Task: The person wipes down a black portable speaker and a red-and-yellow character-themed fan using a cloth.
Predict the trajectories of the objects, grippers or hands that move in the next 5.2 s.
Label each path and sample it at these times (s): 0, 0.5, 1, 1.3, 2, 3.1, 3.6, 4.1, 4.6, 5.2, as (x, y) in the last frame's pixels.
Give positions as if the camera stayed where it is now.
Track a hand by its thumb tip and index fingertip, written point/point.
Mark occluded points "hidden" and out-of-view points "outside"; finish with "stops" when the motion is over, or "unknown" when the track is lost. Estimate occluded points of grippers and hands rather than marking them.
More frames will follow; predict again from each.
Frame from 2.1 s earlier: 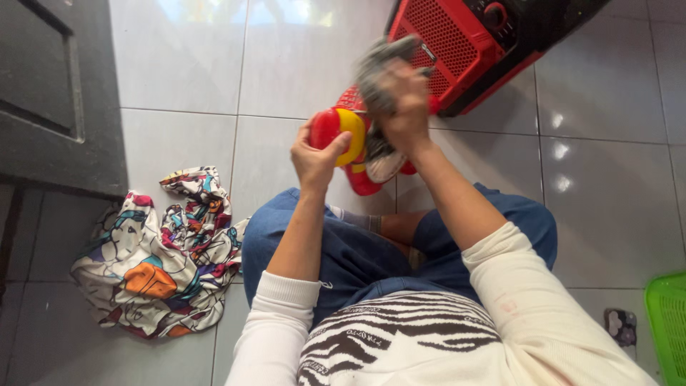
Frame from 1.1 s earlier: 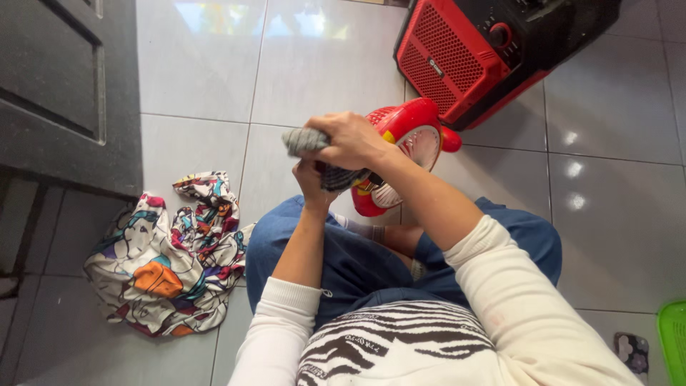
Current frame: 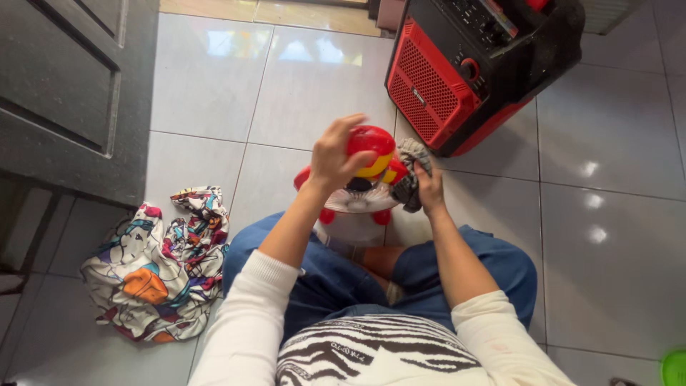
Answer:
red-and-yellow character fan: (357, 178) (353, 191) (356, 194) (360, 195) (356, 177) (370, 167) stops
grey wiping cloth: (411, 172) (398, 169) (397, 170) (383, 151) (408, 170) (349, 160) (441, 177) (424, 194) (348, 192) (365, 202)
left hand: (373, 153)/(361, 121) (326, 171)/(319, 158) (324, 172)/(320, 161) (330, 175)/(325, 164) (337, 180)/(318, 160) (338, 168)/(325, 167) (329, 161)/(315, 172) (331, 165)/(318, 165) (333, 164)/(319, 161) (327, 164)/(321, 159)
right hand: (419, 166)/(412, 159) (401, 160)/(393, 154) (391, 161)/(381, 169) (385, 149)/(376, 150) (413, 159)/(408, 156) (351, 184)/(340, 168) (435, 170)/(438, 166) (434, 172)/(418, 179) (355, 223)/(334, 205) (370, 216)/(363, 203)

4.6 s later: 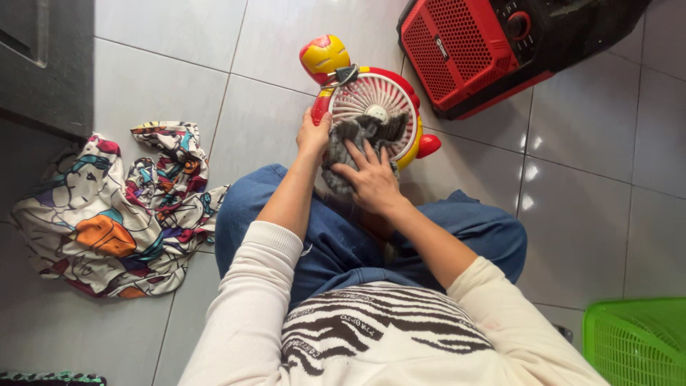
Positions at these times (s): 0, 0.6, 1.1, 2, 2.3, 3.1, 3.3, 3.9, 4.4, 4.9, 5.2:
red-and-yellow character fan: (371, 115) (370, 118) (370, 119) (378, 110) (379, 122) (367, 142) (361, 154) (363, 182) (375, 172) (372, 183) (367, 181)
grey wiping cloth: (352, 150) (370, 164) (411, 110) (456, 124) (454, 127) (434, 145) (408, 132) (338, 119) (347, 89) (343, 159) (358, 128)
left hand: (328, 114)/(309, 107) (321, 112)/(312, 105) (321, 113)/(311, 105) (300, 89)/(313, 96) (316, 98)/(322, 104) (329, 106)/(307, 99) (333, 111)/(323, 95) (325, 108)/(336, 98) (338, 104)/(356, 105) (332, 98)/(345, 111) (349, 122)/(346, 108)
right hand: (355, 186)/(335, 164) (372, 180)/(367, 165) (395, 124)/(418, 103) (474, 114)/(437, 99) (474, 125)/(437, 108) (435, 150)/(428, 140) (406, 145)/(406, 119) (343, 133)/(325, 99) (341, 84)/(353, 95) (352, 193)/(346, 169) (363, 145)/(358, 116)

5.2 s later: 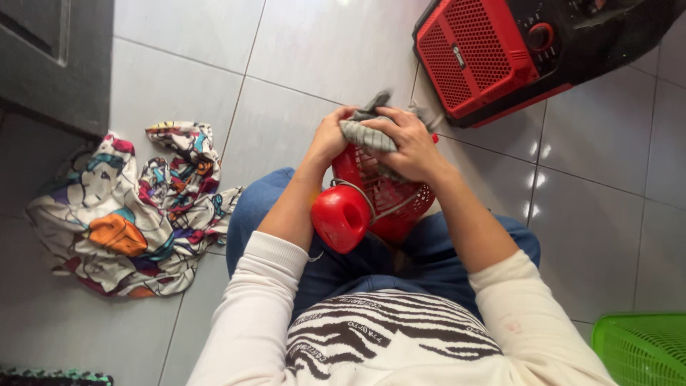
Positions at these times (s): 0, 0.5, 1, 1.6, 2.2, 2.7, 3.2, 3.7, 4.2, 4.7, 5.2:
red-and-yellow character fan: (377, 182) (379, 174) (377, 170) (390, 169) (387, 167) (386, 166) (368, 157) (366, 166) (372, 141) (375, 127) (374, 156)
grey wiping cloth: (372, 130) (426, 134) (433, 127) (452, 134) (419, 107) (426, 111) (414, 155) (364, 129) (430, 171) (429, 64) (378, 105)
left hand: (361, 123)/(358, 109) (358, 124)/(362, 117) (354, 119)/(358, 112) (366, 124)/(370, 116) (371, 137)/(375, 124) (367, 144)/(372, 131) (334, 120)/(334, 115) (321, 116)/(318, 111) (315, 114)/(310, 107) (349, 106)/(347, 96) (356, 137)/(353, 113)
right hand: (376, 146)/(372, 117) (411, 116)/(414, 130) (445, 122)/(423, 125) (452, 123)/(431, 120) (414, 94)/(415, 99) (407, 87)/(398, 105) (411, 132)/(391, 135) (362, 157)/(358, 133) (415, 140)/(398, 143) (444, 73)/(439, 54) (382, 153)/(372, 134)

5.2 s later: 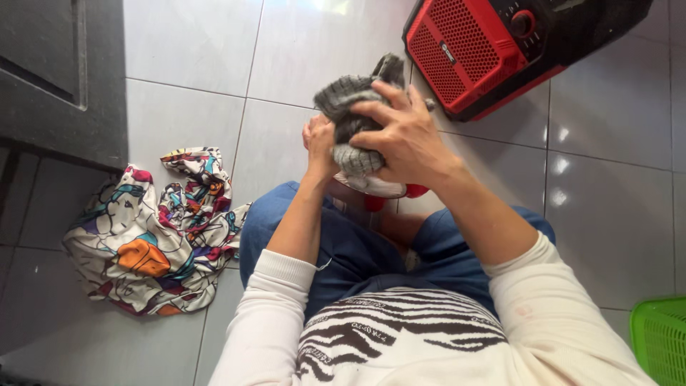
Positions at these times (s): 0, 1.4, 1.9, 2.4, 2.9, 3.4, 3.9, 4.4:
red-and-yellow character fan: (370, 161) (382, 104) (397, 107) (397, 107) (396, 111) (384, 148) (370, 156) (374, 150)
grey wiping cloth: (359, 113) (372, 149) (370, 90) (355, 180) (399, 51) (393, 71) (419, 102) (428, 162)
left hand: (352, 144)/(346, 121) (356, 128)/(349, 99) (314, 116)/(324, 109) (297, 114)/(310, 109) (391, 131)/(377, 105) (425, 117)/(398, 84) (377, 93)/(388, 109) (374, 110)/(370, 89)
right hand: (370, 158)/(356, 141) (375, 149)/(386, 133) (351, 135)/(350, 123) (349, 205)/(356, 191) (392, 48)/(407, 30) (418, 65)/(404, 75) (395, 134)/(411, 103) (426, 149)/(427, 150)

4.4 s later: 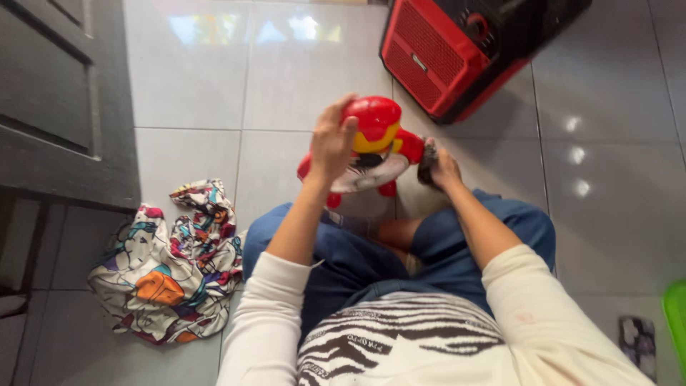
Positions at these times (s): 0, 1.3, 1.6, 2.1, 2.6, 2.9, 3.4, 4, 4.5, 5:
red-and-yellow character fan: (362, 154) (361, 116) (343, 106) (353, 110) (332, 110) (321, 108) (316, 96) (297, 87) (300, 94) (296, 97)
grey wiping cloth: (428, 163) (426, 138) (405, 155) (404, 154) (403, 129) (371, 76) (469, 45) outside outside (491, 4)
black-and-red portable speaker: (475, 41) (475, 41) (475, 41) (475, 41) (475, 41) (475, 41) (475, 41) (511, 17) (489, 40) (482, 63)
left hand: (354, 117)/(351, 98) (344, 138)/(316, 104) (327, 127)/(297, 108) (338, 136)/(306, 100) (315, 138)/(293, 95) (312, 128)/(289, 94) (306, 115)/(280, 89) (286, 113)/(263, 92) (292, 118)/(269, 98) (310, 119)/(290, 102)
right hand: (424, 151)/(426, 151) (442, 130)/(416, 133) (402, 147)/(389, 150) (399, 139)/(392, 143) (401, 121)/(397, 120) (353, 109)/(369, 80) (453, 79)/(464, 57) outside outside (470, 38)/outside

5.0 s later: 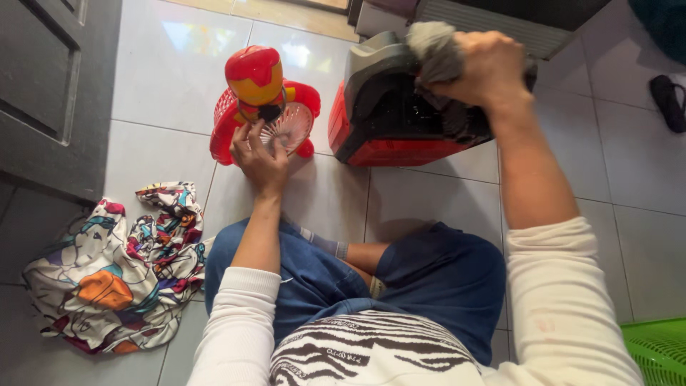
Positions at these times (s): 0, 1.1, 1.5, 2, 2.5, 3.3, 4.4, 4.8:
red-and-yellow character fan: (265, 115) (267, 123) (267, 117) (245, 118) stops
grey wiping cloth: (437, 59) (364, 85) (344, 88) (361, 80) (413, 59) (410, 79) (340, 96) (405, 88)
black-and-red portable speaker: (427, 102) (402, 125) (417, 122) (393, 121) (394, 121) (393, 116) (388, 112) (389, 120)
left hand: (277, 140)/(260, 121) (294, 144)/(283, 126) (290, 149)/(281, 133) (320, 105)/(311, 83) (347, 66)/(345, 45) (315, 63)/(314, 42) (299, 71)/(300, 62) (354, 81)/(323, 40)
right hand: (421, 84)/(459, 56) (359, 116)/(357, 68) (301, 154)/(328, 118) (385, 50)/(393, 56) (417, 54)/(429, 33) (388, 99)/(393, 77) (331, 130)/(345, 110) (407, 117)/(417, 96)

